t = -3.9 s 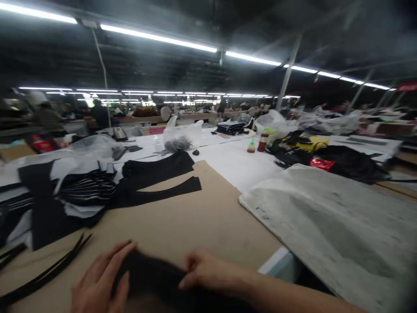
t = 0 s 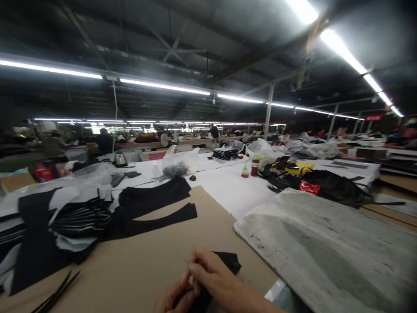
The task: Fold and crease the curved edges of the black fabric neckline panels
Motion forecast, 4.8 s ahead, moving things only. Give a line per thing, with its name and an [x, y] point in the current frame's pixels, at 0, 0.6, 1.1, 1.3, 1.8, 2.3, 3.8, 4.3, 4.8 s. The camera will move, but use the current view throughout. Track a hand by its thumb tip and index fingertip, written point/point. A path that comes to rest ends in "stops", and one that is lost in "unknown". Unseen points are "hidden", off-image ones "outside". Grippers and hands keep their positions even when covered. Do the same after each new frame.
black curved fabric neckline panel: [205, 296] outside outside outside outside outside hidden outside outside
left hand: [198, 285]/[195, 296] outside/[199, 305] [193, 310]/outside outside outside outside unknown
right hand: [191, 262]/[195, 269] [183, 259]/[189, 268] [199, 249]/[205, 258] [219, 232]/[224, 239] outside/[189, 309] [192, 304]/outside unknown

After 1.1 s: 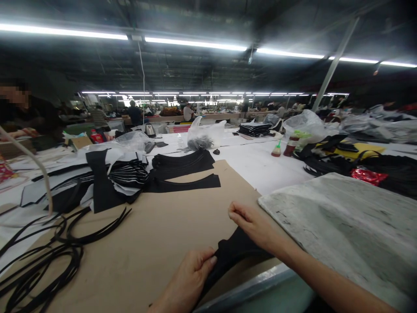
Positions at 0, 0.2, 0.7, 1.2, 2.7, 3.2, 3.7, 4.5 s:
black curved fabric neckline panel: [220, 263] [222, 266] [215, 280] [207, 286] hidden outside [193, 284] [200, 263]
left hand: [223, 257]/[229, 273] [220, 264]/[227, 278] [215, 269]/[214, 288] [210, 273]/[210, 285] unknown
right hand: [229, 214]/[234, 222] [249, 203]/[253, 210] [220, 259]/[218, 255] [221, 253]/[224, 261] unknown

